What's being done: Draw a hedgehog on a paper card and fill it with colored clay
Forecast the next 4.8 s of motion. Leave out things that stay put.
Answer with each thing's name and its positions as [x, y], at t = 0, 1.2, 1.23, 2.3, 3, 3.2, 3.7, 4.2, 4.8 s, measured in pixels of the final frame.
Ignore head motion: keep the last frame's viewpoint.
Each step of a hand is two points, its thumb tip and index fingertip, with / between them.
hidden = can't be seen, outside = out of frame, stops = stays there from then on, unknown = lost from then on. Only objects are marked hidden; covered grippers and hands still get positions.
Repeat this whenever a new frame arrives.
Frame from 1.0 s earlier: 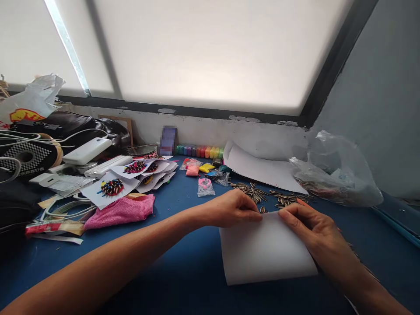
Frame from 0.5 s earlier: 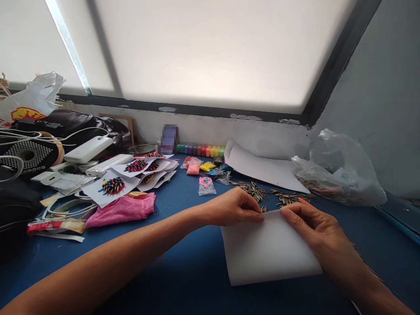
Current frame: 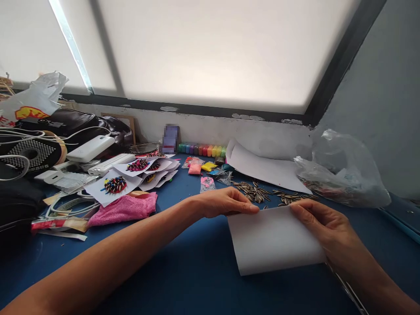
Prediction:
folded white paper: [274, 241] [280, 229] [279, 228] [256, 235] [257, 235] [256, 236] [256, 235] [268, 238] [256, 208]
left hand: [262, 210]/[240, 218] [251, 203]/[243, 207] [250, 201]/[242, 206] [257, 213]/[255, 201] [271, 250]/[259, 212] [281, 269]/[262, 212] [280, 262]/[259, 209] [270, 229]/[263, 201] [256, 187]/[248, 200]
right hand: [291, 206]/[285, 208] [296, 200]/[296, 213] [296, 200]/[296, 214] [270, 223]/[272, 234] [269, 222]/[273, 233] [269, 222]/[273, 233] [269, 222]/[273, 234] [280, 214]/[281, 226] [295, 200]/[278, 202]

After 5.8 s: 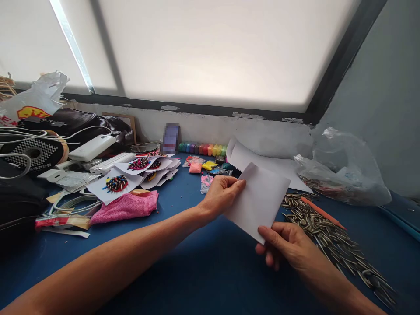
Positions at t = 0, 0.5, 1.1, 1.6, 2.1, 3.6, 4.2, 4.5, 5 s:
folded white paper: [258, 202] [257, 202] [307, 185] [285, 190] [272, 183] [258, 230] [233, 221] [231, 221] [230, 224]
left hand: [251, 179]/[246, 196] [252, 180]/[242, 194] [285, 227]/[281, 227] [276, 224]/[266, 231] [249, 202]/[246, 209] [246, 210]/[244, 209] [229, 207]/[229, 198] [261, 239]/[265, 215] [255, 222]/[255, 210]
right hand: [254, 223]/[255, 245] [259, 221]/[259, 237] [278, 208]/[277, 215] [292, 199]/[296, 212] [321, 188]/[318, 188] [280, 211]/[273, 222] [276, 220]/[261, 212] [310, 226]/[318, 237] [328, 252]/[341, 264]

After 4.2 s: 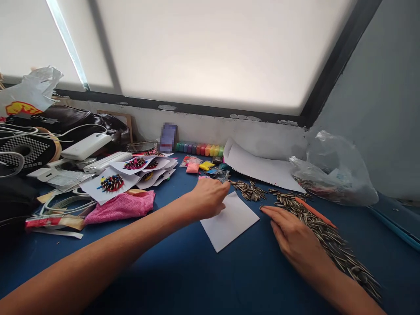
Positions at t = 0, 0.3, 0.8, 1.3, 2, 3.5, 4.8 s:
folded white paper: [230, 221] [228, 222] [227, 224] [227, 224] [231, 226] [237, 216] [226, 210]
metal craft knife: [321, 256] [321, 256] [319, 254] [313, 227] [270, 206] [275, 226] [274, 228]
left hand: [226, 207]/[226, 198] [257, 239]/[262, 215] [251, 222]/[252, 210] [249, 225]/[251, 210] [251, 238]/[252, 214] [249, 232]/[239, 198] [232, 194]/[239, 190]
right hand: [272, 220]/[257, 212] [304, 226]/[312, 236] [321, 251]/[333, 262] [323, 241]/[334, 247] [270, 211]/[269, 214] [283, 230]/[284, 240] [281, 231]/[280, 240]

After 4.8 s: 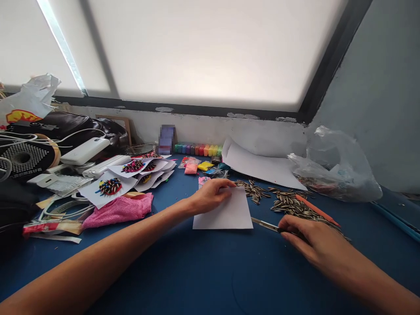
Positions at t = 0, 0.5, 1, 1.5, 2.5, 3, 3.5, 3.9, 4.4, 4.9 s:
folded white paper: [224, 210] [228, 217] [228, 221] [228, 223] [231, 221] [231, 221] [230, 227] [228, 226] [226, 236] [222, 212]
metal craft knife: [272, 227] [274, 223] [274, 225] [274, 224] [274, 220] [274, 222] [272, 237] [266, 235] [267, 235] [267, 229]
left hand: [230, 194]/[237, 189] [231, 203]/[240, 198] [235, 212]/[239, 203] [234, 204]/[234, 207] [237, 202]/[241, 204] [238, 201]/[241, 203] [241, 219]/[251, 212] [238, 214]/[244, 205] [232, 216]/[227, 209] [230, 203]/[238, 195]
right hand: [281, 230]/[280, 239] [282, 227]/[281, 234] [284, 229]/[282, 237] [285, 229]/[282, 236] [283, 226]/[281, 233] [280, 227]/[279, 233] [282, 239]/[279, 247] [276, 236]/[271, 243] [276, 234]/[270, 241] [276, 230]/[270, 235]

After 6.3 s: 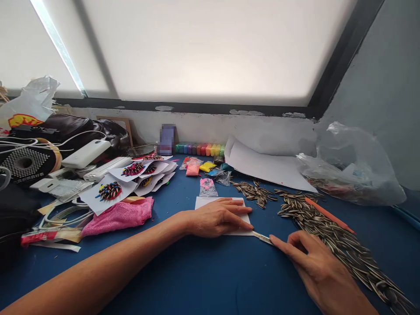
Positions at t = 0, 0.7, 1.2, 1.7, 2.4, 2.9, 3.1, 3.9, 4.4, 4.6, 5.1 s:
folded white paper: [223, 216] [222, 215] [222, 216] [222, 216] [223, 215] [229, 223] stops
metal craft knife: [266, 240] [265, 240] [265, 241] [259, 240] [249, 239] [263, 234] [263, 235] [263, 239] [258, 241] [258, 243] [249, 246]
left hand: [240, 229]/[254, 231] [241, 228]/[254, 232] [239, 227]/[253, 231] [241, 229]/[252, 231] [239, 226]/[252, 231] [234, 219]/[249, 226] [240, 226]/[253, 228] stops
right hand: [289, 251]/[264, 235] [287, 254]/[264, 240] [284, 253]/[260, 238] [281, 250]/[255, 237] [273, 250]/[250, 238] [283, 244]/[264, 233] [283, 245]/[264, 233] [282, 248]/[261, 237] [281, 250]/[257, 240] [279, 252]/[255, 241] [272, 254]/[250, 245]

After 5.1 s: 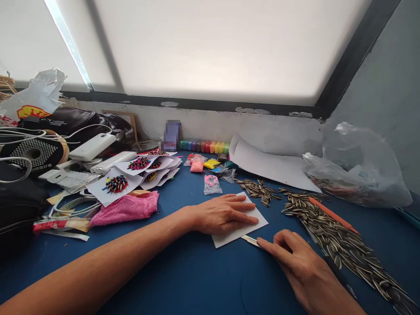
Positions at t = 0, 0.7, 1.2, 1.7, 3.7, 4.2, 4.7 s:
folded white paper: [234, 220] [234, 220] [234, 220] [234, 220] [237, 221] [239, 220] [263, 208]
metal craft knife: [254, 242] [248, 245] [242, 250] [236, 251] hidden [313, 235] hidden
left hand: [243, 226]/[258, 224] [247, 230]/[260, 223] [247, 230]/[260, 223] [247, 230]/[260, 223] [232, 208]/[224, 202] [233, 207]/[224, 205] [257, 191]/[249, 205]
right hand: [277, 251]/[256, 242] [273, 256]/[250, 245] [269, 259]/[244, 246] [264, 259]/[239, 248] unknown

